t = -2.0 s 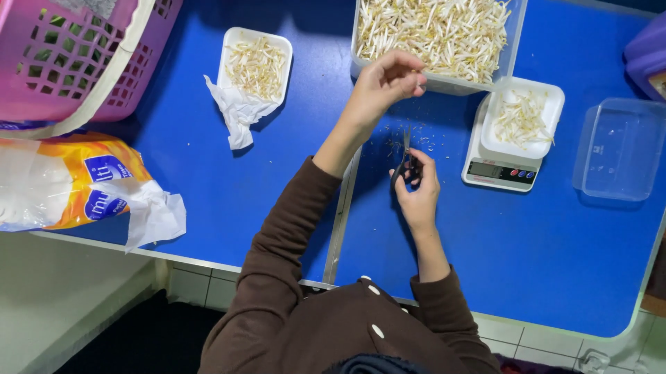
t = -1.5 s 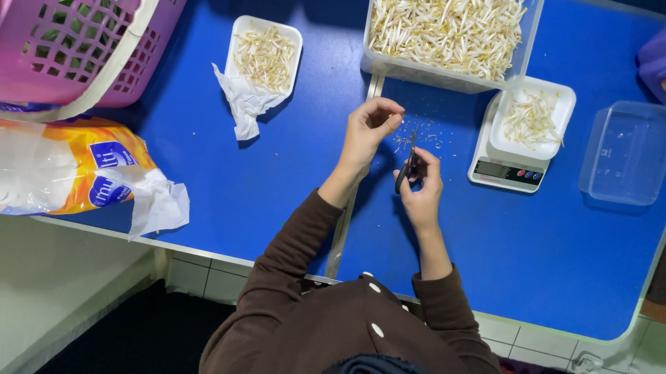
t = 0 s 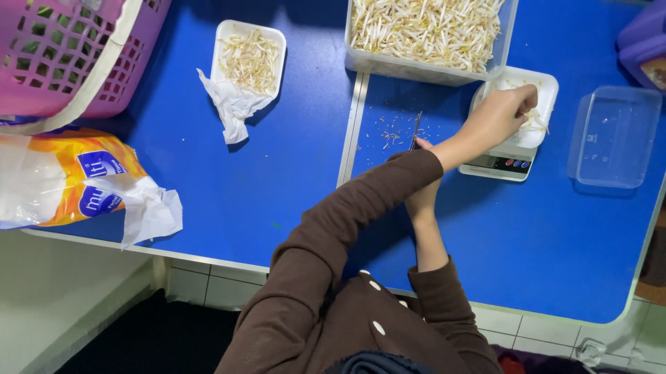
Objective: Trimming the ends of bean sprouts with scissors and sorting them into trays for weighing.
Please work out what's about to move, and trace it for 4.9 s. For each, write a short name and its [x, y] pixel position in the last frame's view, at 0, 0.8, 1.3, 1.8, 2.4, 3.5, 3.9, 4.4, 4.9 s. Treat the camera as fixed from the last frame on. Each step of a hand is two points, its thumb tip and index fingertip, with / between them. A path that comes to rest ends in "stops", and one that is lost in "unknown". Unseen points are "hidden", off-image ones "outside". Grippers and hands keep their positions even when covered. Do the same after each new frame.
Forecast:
small black-handled scissors: [415, 137] [412, 150] [413, 148] [413, 149] [414, 150] [410, 153] [408, 153] [420, 150] [418, 155]
left hand: [522, 119]/[530, 107] [415, 26]/[418, 14] [422, 8]/[425, 11] outside/[440, 0] [411, 87]/[419, 89] [404, 124]/[415, 109] [402, 123]/[414, 108] [407, 116]/[422, 105] [398, 131]/[427, 124]
right hand: [405, 160]/[417, 150] [399, 159]/[414, 141] [401, 158]/[416, 140] [400, 159]/[416, 141] [402, 159]/[419, 141] [397, 160]/[415, 143] [397, 160]/[414, 143] [418, 156]/[420, 140] [404, 161]/[433, 140]

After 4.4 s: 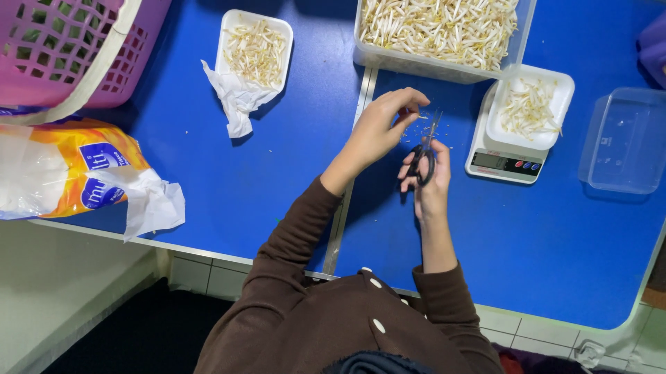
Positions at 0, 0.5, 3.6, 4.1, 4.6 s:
small black-handled scissors: [426, 149] [424, 154] [409, 152] [416, 155] [411, 167]
white bean sprout: hidden hidden hidden [426, 70] [407, 132]
left hand: [414, 114]/[430, 103] [404, 129]/[434, 122] unknown
right hand: [424, 155]/[426, 139] [409, 159]/[440, 139] [404, 166]/[418, 144] [402, 169]/[421, 148] [399, 172]/[417, 150]

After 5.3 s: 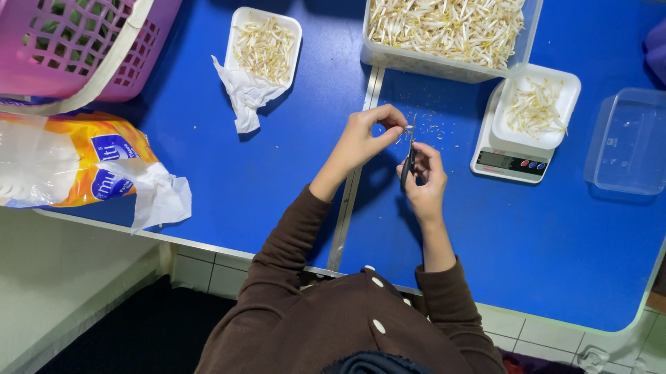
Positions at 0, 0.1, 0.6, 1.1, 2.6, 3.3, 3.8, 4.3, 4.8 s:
small black-handled scissors: [410, 155] [410, 155] [411, 156] [411, 146] [409, 146] [422, 164] [415, 164] [415, 163] [434, 130]
white bean sprout: [407, 128] [407, 127] [407, 127] [397, 147] hidden hidden [403, 129] [408, 136] hidden
left hand: [403, 130]/[407, 124] [402, 130]/[406, 124] [400, 130]/[405, 124] [391, 148]/[409, 137] [385, 122]/[410, 88] [403, 148]/[429, 102] [394, 134]/[416, 90] [399, 140]/[421, 96] [551, 95]/[600, 66]
right hand: [399, 164]/[415, 143] [399, 165]/[416, 144] [398, 166]/[430, 136] [399, 165]/[429, 135] [400, 165]/[440, 138] [453, 180]/[427, 131] [440, 183]/[423, 132] [434, 180]/[423, 132] [438, 168]/[435, 136]

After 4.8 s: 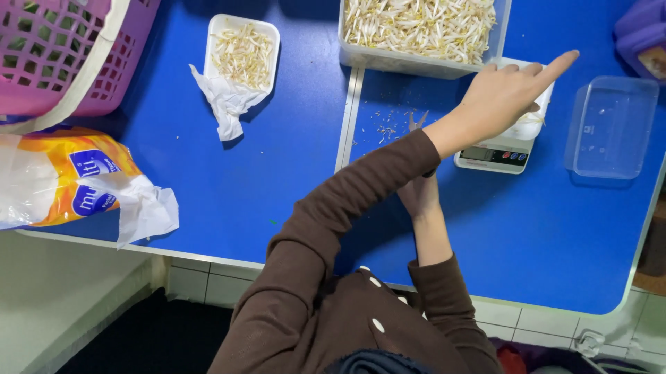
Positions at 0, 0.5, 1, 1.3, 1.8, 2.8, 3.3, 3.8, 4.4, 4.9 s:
small black-handled scissors: [416, 126] [404, 161] [408, 156] [409, 156] [409, 157] [353, 230] [351, 258] [390, 153] [394, 178] [396, 156]
left hand: [528, 86]/[571, 55] [505, 29]/[504, 21] [497, 12]/[502, 17] [501, 9]/[504, 14] unknown
right hand: [422, 163]/[418, 131] [380, 176]/[385, 148] [384, 168]/[396, 147] [384, 168]/[398, 147] [385, 167]/[397, 151] [326, 232]/[341, 221] [323, 292]/[332, 265] [367, 159]/[393, 131] [362, 179]/[392, 166] [374, 164]/[391, 143]

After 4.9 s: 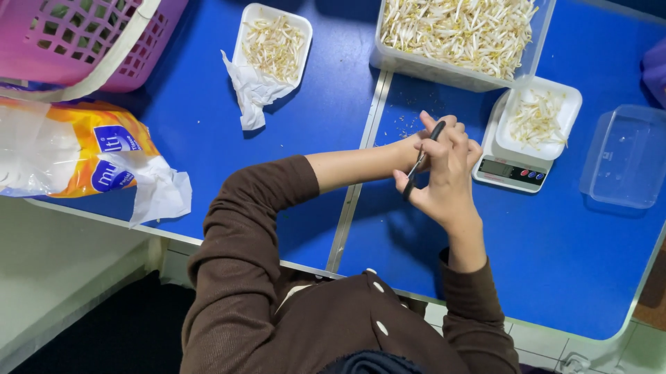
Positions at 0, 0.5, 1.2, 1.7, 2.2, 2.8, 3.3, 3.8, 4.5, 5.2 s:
small black-handled scissors: [420, 161] [362, 182] [366, 175] [365, 182] [376, 174] [346, 219] [350, 209] [349, 207] [421, 167] [415, 144]
white bean sprout: hidden hidden hidden hidden hidden hidden hidden hidden [401, 35] [420, 105]
left hand: [450, 141]/[451, 147] [466, 108]/[479, 111] [460, 108]/[469, 108] [500, 31]/[526, 33] outside/[456, 17] unknown
right hand: [396, 167]/[417, 148] [350, 177]/[362, 169] [362, 169]/[367, 164] [355, 180]/[361, 172] [365, 166]/[378, 161] [329, 221]/[339, 208] [329, 217]/[342, 199] [328, 212]/[341, 203] [394, 170]/[430, 148] [398, 149]/[411, 136]

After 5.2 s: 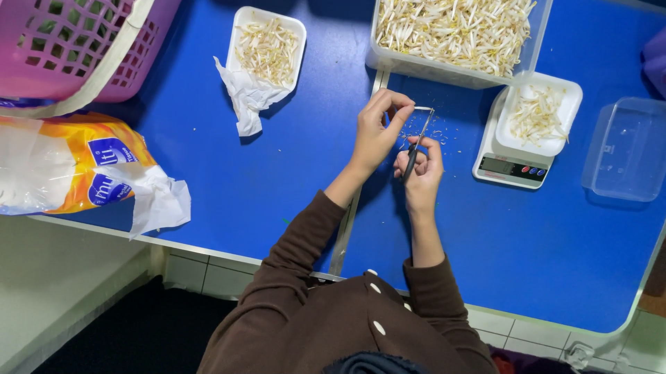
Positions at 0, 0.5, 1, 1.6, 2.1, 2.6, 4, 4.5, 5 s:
small black-handled scissors: [417, 145] [417, 145] [417, 145] [422, 146] [421, 145] [413, 130] [411, 142] [441, 133] [445, 116]
white bean sprout: hidden hidden hidden hidden hidden hidden hidden [435, 7] [440, 42]
left hand: [415, 105]/[414, 104] [413, 105]/[413, 105] [411, 104]/[411, 106] [409, 104]/[409, 106] [417, 107]/[417, 108] [549, 116]/[537, 107] unknown
right hand: [401, 151]/[413, 137] [400, 151]/[411, 137] [400, 151]/[411, 137] [411, 151]/[418, 137] [402, 150]/[432, 134] [409, 155]/[425, 148] [394, 150]/[413, 133] [423, 140]/[436, 126] [428, 128]/[439, 107]

